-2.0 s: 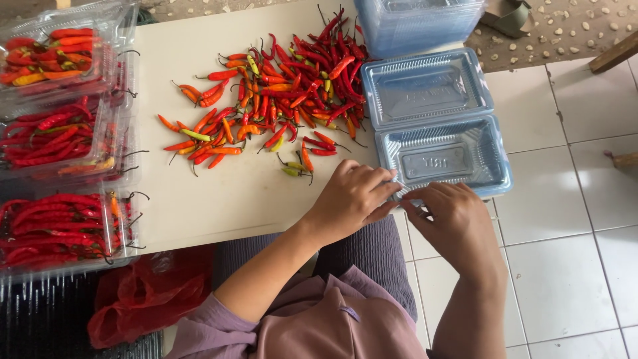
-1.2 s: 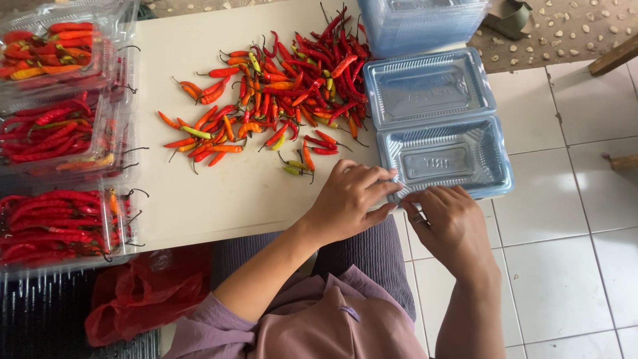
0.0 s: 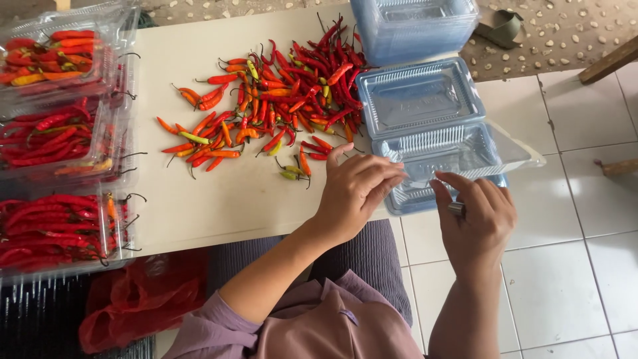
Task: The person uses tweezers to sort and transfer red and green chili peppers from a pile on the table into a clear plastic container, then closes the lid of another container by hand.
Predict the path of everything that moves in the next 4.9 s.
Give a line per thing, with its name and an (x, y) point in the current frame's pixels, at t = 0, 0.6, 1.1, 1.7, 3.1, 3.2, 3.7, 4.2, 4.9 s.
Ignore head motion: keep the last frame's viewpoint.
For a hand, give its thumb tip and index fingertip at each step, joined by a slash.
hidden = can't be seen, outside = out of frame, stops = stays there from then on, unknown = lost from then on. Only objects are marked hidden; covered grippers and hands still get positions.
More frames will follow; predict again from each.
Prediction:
clear plastic clamshell container: (439, 125) (442, 121) (436, 123) (420, 126) (284, 134) (284, 134) (290, 132) (292, 129) (296, 130)
metal tweezers: (456, 208) (445, 195) (449, 182) (488, 210) (382, 230) (382, 230) (380, 225) stops
left hand: (399, 180)/(403, 178) (400, 147)/(397, 146) (402, 161)/(405, 153) (362, 169)/(369, 131) (306, 233)/(279, 125) (305, 234)/(277, 126) (309, 228)/(281, 124) (311, 219)/(282, 117) (315, 222)/(285, 126)
right hand: (436, 180)/(441, 175) (429, 161)/(444, 142) (425, 154)/(428, 145) (457, 151)/(464, 158) (329, 235)/(333, 214) (328, 238)/(336, 215) (332, 229)/(335, 214) stops

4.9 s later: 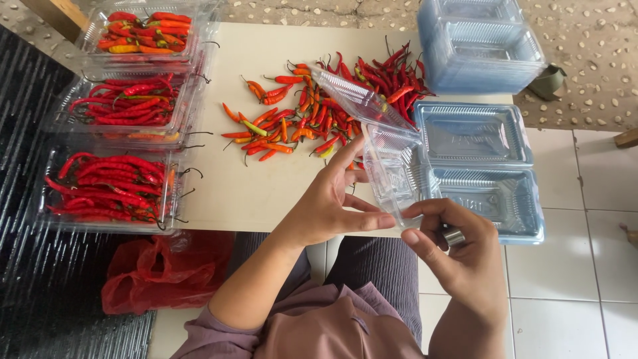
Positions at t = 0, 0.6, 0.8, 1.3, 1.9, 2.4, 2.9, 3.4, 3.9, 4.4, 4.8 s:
clear plastic clamshell container: (384, 136) (370, 129) (368, 128) (400, 129) (485, 129) (518, 78) (508, 95) (484, 98) (466, 96) (396, 105) (320, 64)
clear plastic clamshell container: hidden hidden hidden (362, 123) (419, 145) (436, 158) (465, 171) (472, 167) stops
metal tweezers: (451, 237) (401, 239) (390, 232) (461, 226) (548, 194) outside outside (607, 204) (580, 196) (462, 195) (369, 205)
left hand: (387, 223)/(368, 131) (370, 190)/(362, 131) (363, 188)/(360, 133) (358, 174)/(350, 120) (415, 161)/(417, 130) (415, 173)/(414, 155) (444, 184)/(416, 169) (458, 196)/(436, 148) (443, 197)/(428, 160) (325, 143)/(347, 98) (277, 113)/(286, 80)
right hand: (407, 230)/(406, 220) (381, 216)/(386, 227) (379, 204)/(383, 212) (439, 191)/(430, 185) (515, 151)/(513, 152) (603, 130)/(598, 128) (603, 160)/(601, 155) (565, 156)/(567, 152) (542, 151)/(542, 146) (435, 146)/(435, 146) (354, 164)/(348, 159)

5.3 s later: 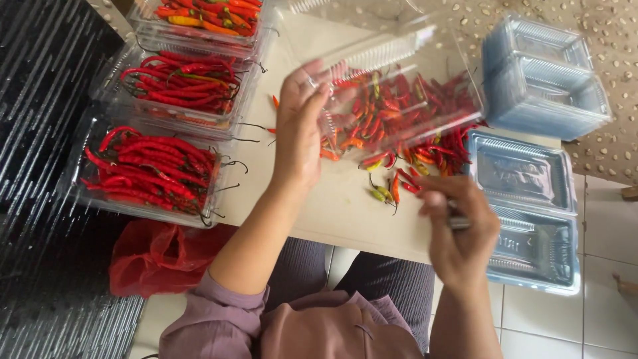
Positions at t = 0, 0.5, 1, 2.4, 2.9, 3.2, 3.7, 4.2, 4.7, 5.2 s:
clear plastic clamshell container: (384, 65) (327, 50) (315, 45) (302, 36) (295, 37) (296, 36) (300, 35) (308, 35) (314, 36) (321, 36)
metal tweezers: (457, 221) (437, 198) (377, 156) (323, 119) (405, 118) (368, 90) (410, 93) (324, 88) (370, 112) (321, 102)
yellow-green chili pepper: hidden hidden hidden hidden (384, 126) (390, 132) (401, 141) stops
left hand: (327, 88)/(324, 65) (298, 44)/(292, 18) (263, 37)/(253, 8) (246, 41)/(230, 7) (241, 41)/(224, 7) (237, 41)/(216, 12) (246, 40)/(226, 12) (248, 35)/(225, 6) (262, 33)/(246, 5) (267, 32)/(252, 4)
right hand: (433, 191)/(423, 183) (462, 161)/(437, 187) (389, 166)/(387, 158) (322, 124)/(325, 111) (403, 123)/(413, 115) (356, 89)/(364, 86) (414, 85)/(422, 85) (333, 99)/(334, 84) (376, 114)/(382, 109) (344, 114)/(339, 118)

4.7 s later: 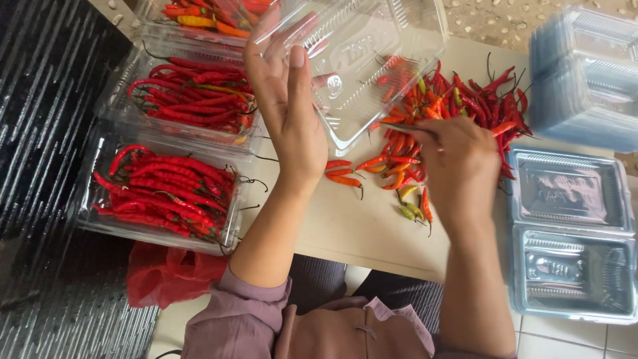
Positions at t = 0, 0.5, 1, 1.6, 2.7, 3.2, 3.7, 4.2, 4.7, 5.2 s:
clear plastic clamshell container: (356, 55) (364, 55) (363, 59) (367, 60) (353, 66) (366, 73) (401, 85) (401, 98) (406, 105) (407, 103)
metal tweezers: (407, 129) (350, 116) (379, 167) (420, 187) (435, 150) (428, 186) (497, 203) (478, 218) (483, 210) (541, 181)
orange chili pepper: (345, 181) (345, 181) (345, 181) (345, 181) (345, 181) (401, 182) hidden hidden hidden hidden
left hand: (294, 54)/(273, 16) (301, 53)/(281, 15) (307, 55)/(287, 20) (314, 60)/(295, 26) (299, 72)/(279, 36) (320, 70)/(304, 39) (314, 71)/(339, 43) (327, 82)/(352, 60) (339, 87)/(362, 68) (333, 87)/(361, 66)
right hand: (414, 131)/(421, 126) (376, 129)/(370, 134) (376, 165)/(381, 156) (410, 187)/(417, 175) (448, 155)/(451, 149) (423, 190)/(431, 186) (508, 213)/(517, 203) (493, 225)/(496, 220) (497, 219)/(501, 214) (553, 195)/(567, 192)

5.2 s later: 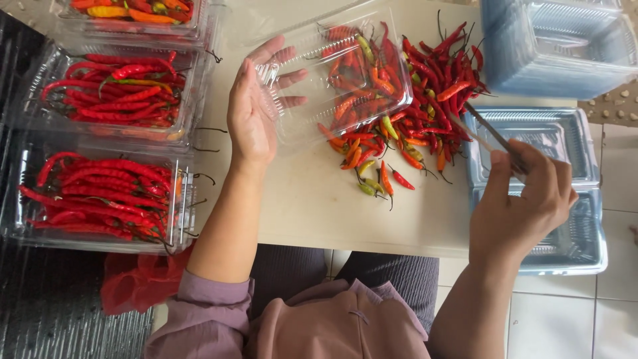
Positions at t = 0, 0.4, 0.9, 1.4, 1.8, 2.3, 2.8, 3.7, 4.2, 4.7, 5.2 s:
clear plastic clamshell container: (334, 72) (334, 72) (338, 74) (361, 87) (356, 86) (324, 70) (321, 68) (321, 65) (320, 64) (342, 78) (338, 78)
metal tweezers: (485, 138) (436, 182) (472, 167) (360, 161) (358, 163) (454, 160) (428, 158) (421, 150) (456, 147) (365, 149) (356, 150)
small red chili pepper: (402, 179) (402, 179) (419, 146) (328, 153) (324, 154) (304, 121) (305, 119) (305, 118) (305, 119) (316, 141) (315, 145)
yellow-green chili pepper: (389, 127) (389, 127) (389, 127) (389, 127) (389, 127) (389, 127) (389, 127) (384, 123) (417, 116) (336, 127) (329, 138)
left hand: (245, 65)/(281, 38) (245, 66)/(273, 34) (258, 72)/(281, 39) (295, 89)/(319, 56) (289, 87)/(316, 53) (236, 64)/(253, 21) (231, 64)/(249, 20) (232, 63)/(250, 21) (230, 63)/(249, 22) (268, 75)/(291, 39) (274, 78)/(299, 40)
right hand: (499, 151)/(511, 146) (450, 190)/(451, 184) (491, 176)/(494, 165) (379, 167)/(382, 161) (375, 169)/(380, 163) (465, 163)/(478, 159) (429, 156)/(440, 153) (420, 148)/(427, 145) (473, 152)/(478, 152) (374, 156)/(383, 152) (365, 159)/(376, 152)

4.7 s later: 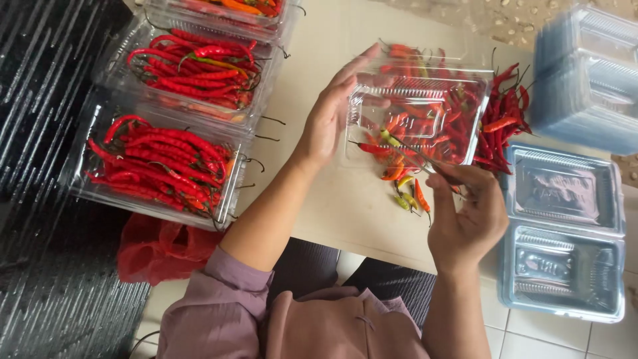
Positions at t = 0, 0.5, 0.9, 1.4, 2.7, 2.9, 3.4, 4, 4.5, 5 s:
clear plastic clamshell container: (419, 95) (417, 94) (407, 94) (399, 89) (422, 96) (424, 100) (406, 91) (408, 92) (406, 90) (421, 99)
metal tweezers: (429, 164) (418, 163) (467, 171) (460, 187) (455, 162) (440, 159) (503, 184) (448, 180) (447, 180) (463, 172)
small red chili pepper: (372, 149) (371, 152) (368, 139) (371, 131) (376, 153) (377, 155) (375, 134) (375, 134) (372, 134) (378, 152)
yellow-green chili pepper: (390, 139) (378, 148) (374, 133) (373, 124) (381, 146) (385, 149) (378, 128) (378, 128) (375, 127) (382, 146)
orange-red chili pepper: hidden hidden hidden hidden (389, 136) (382, 142) (376, 121) (377, 121) (375, 121) (381, 139)
left hand: (352, 79)/(376, 51) (358, 83)/(385, 53) (342, 74)/(361, 39) (335, 69)/(350, 37) (358, 82)/(384, 53) (360, 86)/(384, 65) (338, 69)/(355, 35) (340, 69)/(357, 37) (336, 69)/(353, 36) (358, 82)/(380, 53)
right hand: (436, 172)/(447, 170) (426, 173)/(439, 169) (475, 182)/(490, 175) (467, 188)/(475, 183) (470, 160)/(475, 163) (447, 158)/(457, 158) (516, 184)/(526, 191) (444, 178)/(455, 177) (443, 179)/(453, 179) (472, 178)/(490, 179)

